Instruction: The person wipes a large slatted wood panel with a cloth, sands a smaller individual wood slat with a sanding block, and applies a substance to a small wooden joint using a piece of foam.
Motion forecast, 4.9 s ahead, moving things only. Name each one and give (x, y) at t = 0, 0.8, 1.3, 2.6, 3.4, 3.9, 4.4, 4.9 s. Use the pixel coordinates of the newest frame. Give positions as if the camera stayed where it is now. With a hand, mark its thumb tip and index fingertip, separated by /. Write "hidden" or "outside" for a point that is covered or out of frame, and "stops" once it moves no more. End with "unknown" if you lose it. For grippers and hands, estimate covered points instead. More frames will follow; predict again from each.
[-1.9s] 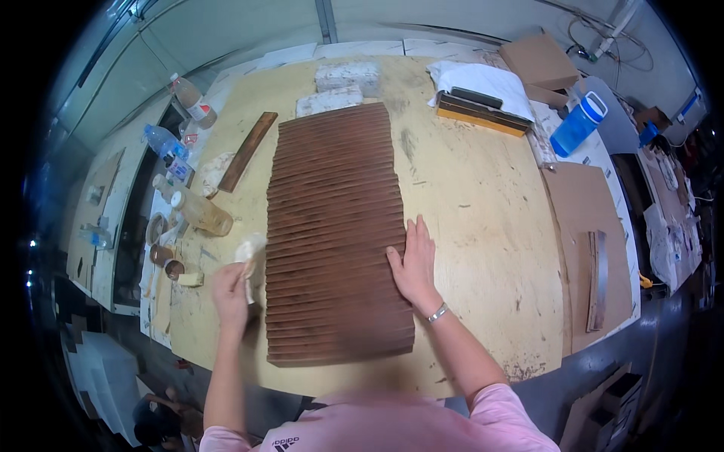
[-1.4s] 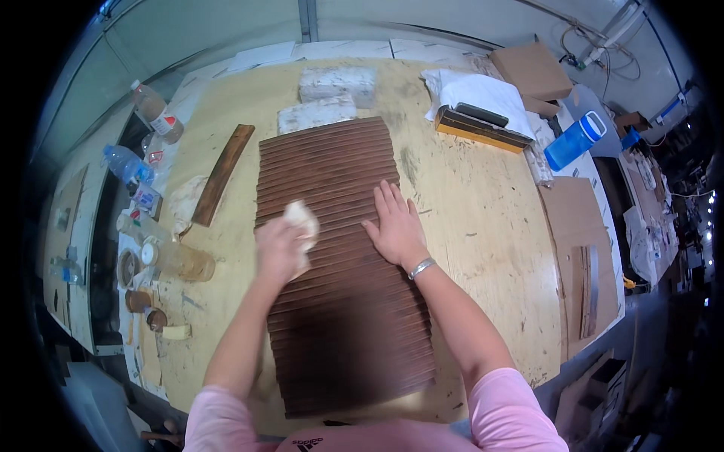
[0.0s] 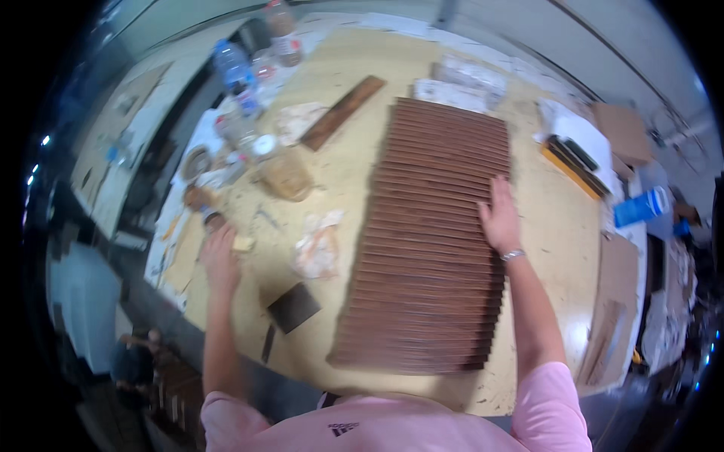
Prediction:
yellow foam piece: (241, 243) (488, 195) (468, 196) (453, 187) (246, 255) stops
dark brown wooden slat: hidden hidden hidden hidden hidden (438, 193) (490, 231) (501, 298)
left hand: (230, 254)/(230, 234) (460, 204)/(474, 187) (436, 199)/(451, 186) (426, 196)/(435, 178) (337, 214)/(332, 199) (365, 189)/(360, 179) (381, 248)/(384, 241) (427, 362)/(427, 360)
right hand: (481, 203)/(496, 179) (491, 202)/(498, 193) (489, 202)/(499, 193) (490, 201)/(498, 192) (497, 208)/(501, 219) (496, 202)/(499, 208) (571, 195)/(581, 191) (498, 301)/(500, 282)

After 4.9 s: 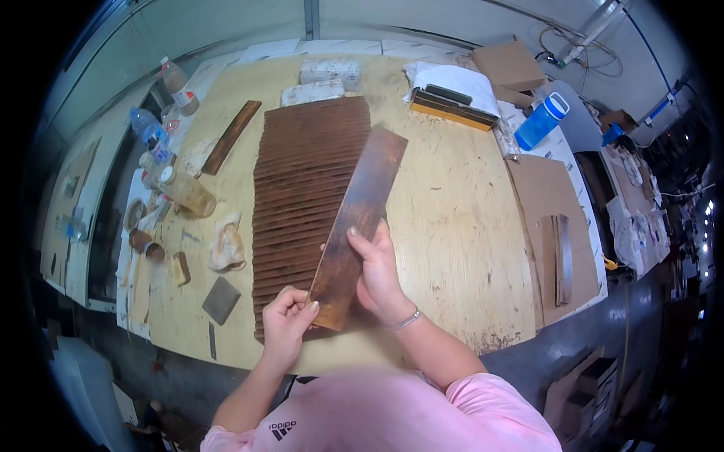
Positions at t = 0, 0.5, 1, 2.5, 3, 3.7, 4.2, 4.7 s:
gray square sanding pad: (221, 299) (221, 299) (221, 299) (346, 368) (285, 265) (313, 362) (223, 337) (229, 323)
dark brown wooden slat: (359, 226) (321, 266) (302, 289) (324, 310) (324, 320) (315, 326) (309, 328) (313, 320)
left hand: (315, 303)/(315, 302) (332, 337)/(327, 351) (280, 339)/(289, 341) (340, 372)/(346, 346) (287, 286)/(283, 258) (329, 389)/(323, 361) (233, 343)/(217, 325) (180, 269)/(177, 272)
right hand: (352, 227)/(352, 213) (317, 286)/(312, 253) (307, 325)/(302, 305) (364, 344)/(346, 352) (360, 351)/(343, 359) (349, 346)/(331, 355) (340, 354)/(328, 356) (338, 341)/(332, 347)

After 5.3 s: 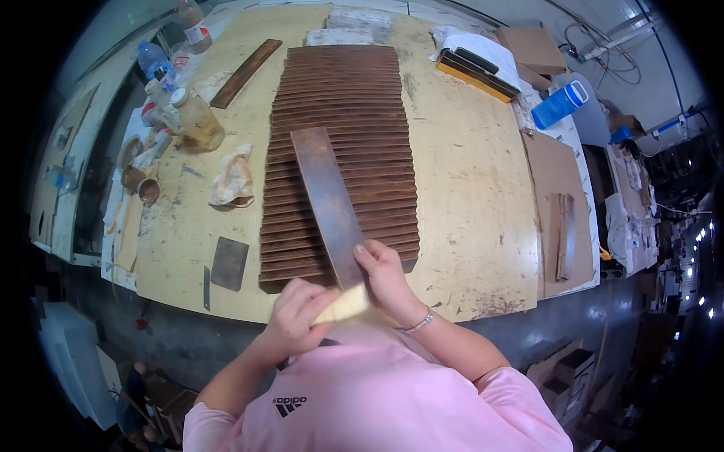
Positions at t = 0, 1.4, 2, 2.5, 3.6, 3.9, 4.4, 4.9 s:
stained white cloth: (233, 179) (233, 179) (233, 179) (233, 179) (233, 179) (233, 179) (233, 179) (247, 153)
yellow foam piece: (343, 305) (222, 229) (177, 227) stops
gray square sanding pad: (230, 263) (230, 263) (230, 263) (230, 263) (230, 263) (230, 263) (227, 251) (223, 250)
dark brown wooden slat: (329, 210) (416, 204) (376, 251) (345, 284) (344, 282) (344, 280) (338, 281) (338, 281)
left hand: (324, 310)/(328, 284) (223, 252)/(214, 230) (310, 307)/(307, 288) (274, 304)/(248, 276) (269, 289)/(256, 268) (272, 284)/(258, 266) (224, 259)/(209, 244) (245, 179)/(236, 154)
right hand: (356, 247)/(349, 255) (391, 233)/(396, 218) (350, 289)/(347, 276) (400, 286)/(415, 259) (391, 276)/(419, 233) stops

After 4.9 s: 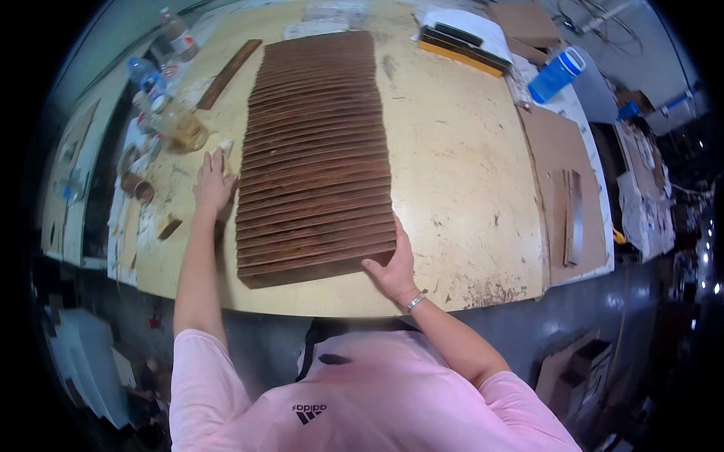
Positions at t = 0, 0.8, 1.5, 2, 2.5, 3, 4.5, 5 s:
stained white cloth: (224, 153) (320, 236) (338, 242) (244, 258) (277, 245) (315, 232) (374, 232) (375, 233)
left hand: (226, 177)/(217, 155) (308, 272)/(322, 253) (318, 272)/(328, 260) (240, 285)/(241, 276) (299, 273)/(301, 262) (318, 268)/(315, 253) (389, 261)/(394, 245) (376, 253)/(382, 245)
right hand: (365, 260)/(396, 214) (358, 263)/(394, 214) (362, 256)/(367, 217) stops

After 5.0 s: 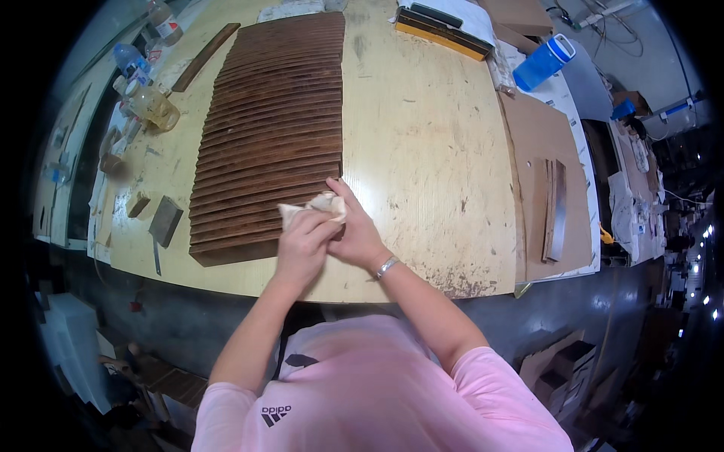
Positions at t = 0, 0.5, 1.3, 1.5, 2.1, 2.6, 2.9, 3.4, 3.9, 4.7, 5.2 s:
stained white cloth: (319, 210) (294, 213) (178, 237) (273, 203) (222, 213) (239, 211) (262, 205) (245, 209) (276, 154) (225, 131) (205, 133)
left hand: (325, 233)/(331, 225) (307, 237)/(310, 235) (195, 254)/(193, 253) (257, 242)/(256, 239) (234, 235)/(230, 232) (255, 233)/(250, 232) (266, 231)/(262, 231) (245, 235)/(241, 235) (264, 194)/(270, 172) (227, 149)/(239, 136) (200, 147)/(207, 143)

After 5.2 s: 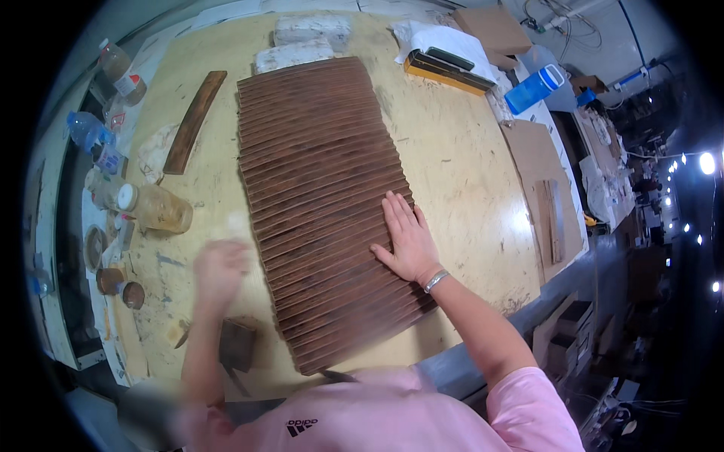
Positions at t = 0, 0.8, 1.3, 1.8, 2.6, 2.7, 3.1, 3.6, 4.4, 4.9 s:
stained white cloth: (235, 229) (334, 233) (249, 230) (192, 230) (188, 260) stops
left hand: (252, 256)/(258, 249) (326, 274)/(334, 255) (241, 246)/(241, 233) (227, 245)/(214, 230) (263, 226)/(264, 232) (262, 229)/(263, 235) (271, 253)/(267, 248) (270, 256)/(265, 250) (264, 242)/(250, 233) (257, 320)/(237, 281)

